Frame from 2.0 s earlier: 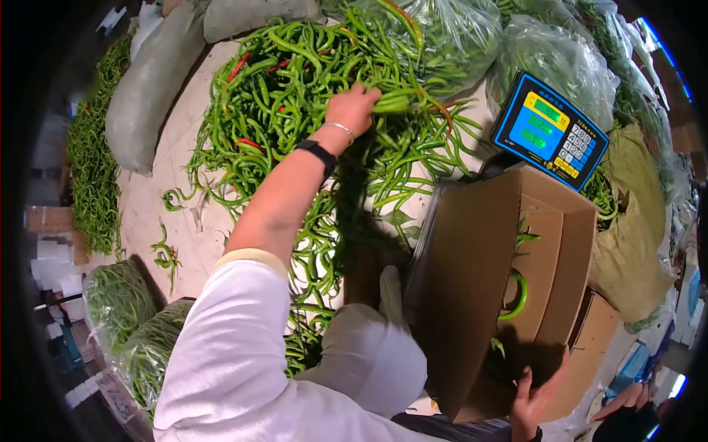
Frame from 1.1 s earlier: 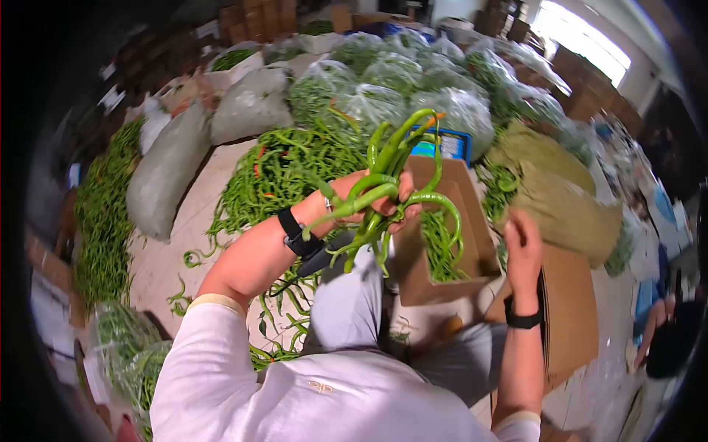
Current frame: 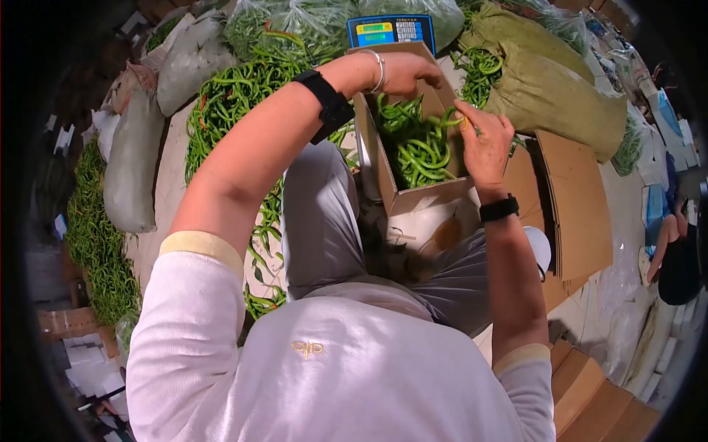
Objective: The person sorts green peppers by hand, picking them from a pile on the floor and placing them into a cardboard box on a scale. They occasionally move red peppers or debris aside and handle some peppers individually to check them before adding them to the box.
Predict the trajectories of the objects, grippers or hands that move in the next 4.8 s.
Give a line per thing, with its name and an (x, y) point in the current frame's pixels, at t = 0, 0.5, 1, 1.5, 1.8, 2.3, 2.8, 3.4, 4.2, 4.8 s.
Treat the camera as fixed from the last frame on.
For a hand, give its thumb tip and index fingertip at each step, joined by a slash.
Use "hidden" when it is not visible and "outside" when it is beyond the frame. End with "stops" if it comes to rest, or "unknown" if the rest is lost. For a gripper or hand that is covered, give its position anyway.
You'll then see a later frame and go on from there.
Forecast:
bunch of green peppers: hidden hidden hidden hidden hidden (284, 213) (239, 238) (281, 227) (271, 232) (277, 234)
left hand: (410, 98)/(439, 85) (403, 20)/(400, 18) (254, 218)/(251, 221) (299, 319)/(300, 314) (278, 220)/(278, 223) (284, 213)/(279, 212) (219, 234)/(226, 229) (271, 213)/(274, 211) (260, 224)/(263, 222) (268, 226)/(270, 226)
right hand: (462, 117)/(459, 103) (488, 93)/(485, 83) (395, 150)/(392, 144) (399, 99)/(398, 92) (429, 128)/(431, 108) (435, 143)/(438, 128) (442, 147)/(446, 133) (447, 148)/(457, 129) (444, 147)/(451, 135) (439, 147)/(446, 138)

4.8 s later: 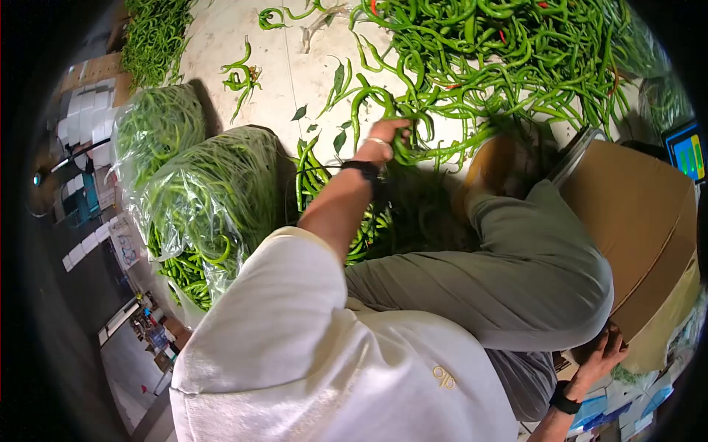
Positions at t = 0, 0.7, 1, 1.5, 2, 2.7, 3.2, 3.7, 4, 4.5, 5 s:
bunch of green peppers: (407, 135) (360, 89) (368, 90) (357, 72) (375, 73) (442, 1) (695, 290) (616, 246) (616, 246) (616, 246) hidden
left hand: (408, 121)/(409, 121) (375, 90)/(364, 98) (378, 95)/(361, 98) (368, 78)/(347, 72) (401, 79)/(374, 75) unknown
right hand: (609, 334)/(617, 328) (607, 334)/(617, 332) (609, 336)/(617, 331) (610, 334)/(618, 330) (608, 335)/(620, 334) (613, 360)/(626, 357) (586, 427)/(597, 423) (584, 414)/(593, 409) (605, 419)/(614, 413) (598, 285)/(597, 276) (657, 266)/(651, 251)

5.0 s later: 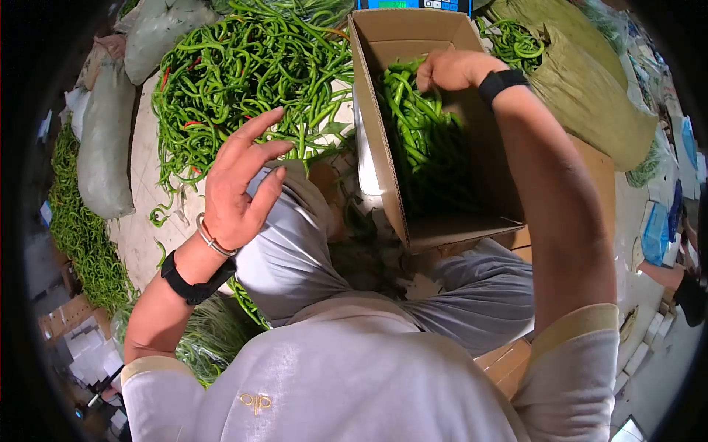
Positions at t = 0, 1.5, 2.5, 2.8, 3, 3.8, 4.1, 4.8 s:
few long green peppers: hidden (415, 130) (492, 171) (86, 205) (106, 218) hidden hidden hidden
left hand: (276, 173)/(287, 144) (397, 146)/(405, 108) (467, 148)/(493, 122) unknown
right hand: (434, 85)/(421, 87) (476, 155)/(504, 150) (546, 246)/(569, 235) (527, 346)/(570, 304) (563, 300)/(585, 271) (619, 154)/(613, 147) (615, 185)/(611, 200) (612, 178)/(609, 176)

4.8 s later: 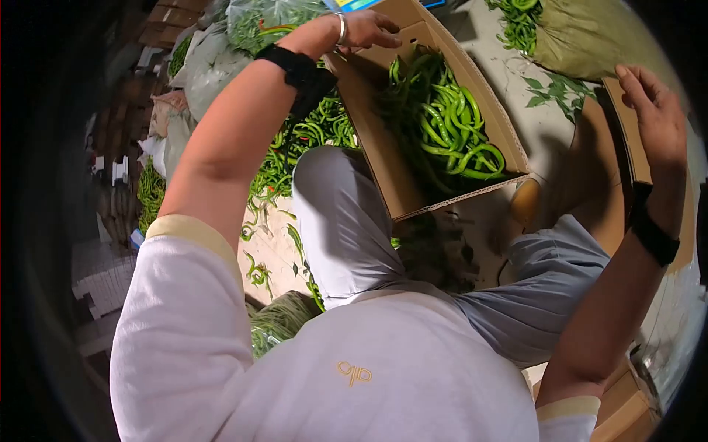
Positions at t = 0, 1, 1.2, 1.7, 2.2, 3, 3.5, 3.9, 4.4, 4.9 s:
green pepper with brownish tip: hidden (403, 102) (374, 50) (296, 21) hidden hidden hidden hidden hidden hidden
left hand: (400, 47)/(391, 36) (353, 70)/(358, 61) (319, 41)/(328, 31) (158, 110)/(153, 36) (215, 137)/(221, 121) (266, 132)/(251, 119) (301, 142)/(290, 126) (303, 155)/(303, 141) (273, 127)/(271, 110) (292, 165)/(294, 154)
right hand: (619, 71)/(623, 77) (546, 59)/(553, 65) (452, 102)/(465, 88) (418, 109)/(428, 88) (420, 113)/(432, 72) (483, 117)/(490, 89) (449, 113)/(482, 95) (460, 117)/(495, 95) (497, 127)/(513, 101) (478, 119)/(495, 107)

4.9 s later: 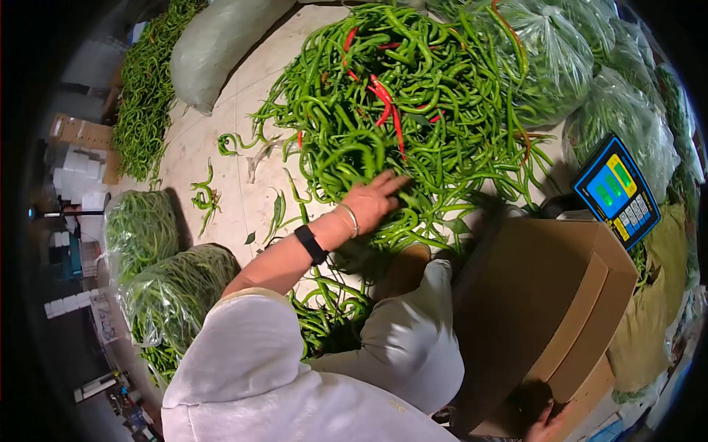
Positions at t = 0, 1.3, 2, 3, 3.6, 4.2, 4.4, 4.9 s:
large bunch of green peppers: hidden hidden (379, 174) (385, 192) (391, 193) (383, 189) (364, 170) outside
left hand: (379, 200)/(394, 192) (366, 99)/(373, 86) (395, 203)/(388, 177) (393, 212)/(391, 190) (402, 213)/(392, 190) (392, 205)/(389, 191) (378, 184)/(359, 161) outside
right hand: (551, 400)/(561, 392) (580, 394)/(582, 385) (581, 393)/(583, 384) (579, 402)/(576, 400) (575, 407)/(575, 401) (575, 409)/(576, 403) (576, 418)/(580, 407) (573, 434)/(581, 423)

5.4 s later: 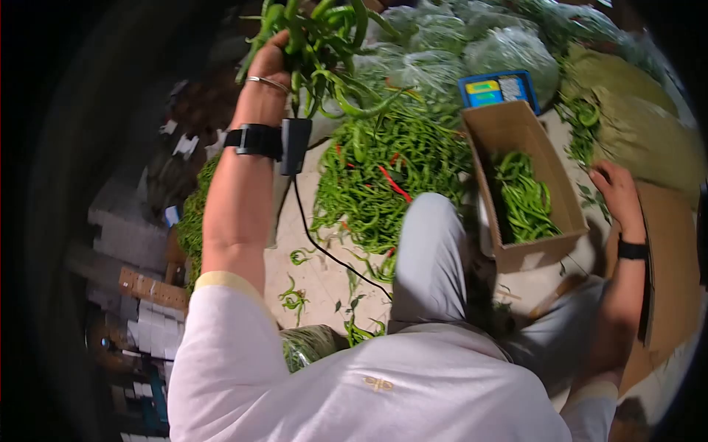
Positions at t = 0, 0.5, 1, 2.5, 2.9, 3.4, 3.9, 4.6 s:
large bunch of green peppers: (319, 46) (495, 84) (516, 180) (516, 180) (516, 180) (516, 180) (516, 180) hidden
left hand: (288, 31)/(301, 30) (494, 35)/(500, 55) (518, 121)/(515, 118) (510, 128)/(520, 122) (416, 158)/(417, 154) (406, 203)/(409, 201) (414, 251)/(415, 248) (440, 214)/(443, 209)
right hand: (596, 175)/(600, 169) (613, 186)/(618, 184) (618, 189)/(622, 186) (602, 173)/(609, 169) (596, 167)/(602, 162) (563, 150)/(570, 141) (543, 142)/(548, 134) (563, 149)/(568, 147)

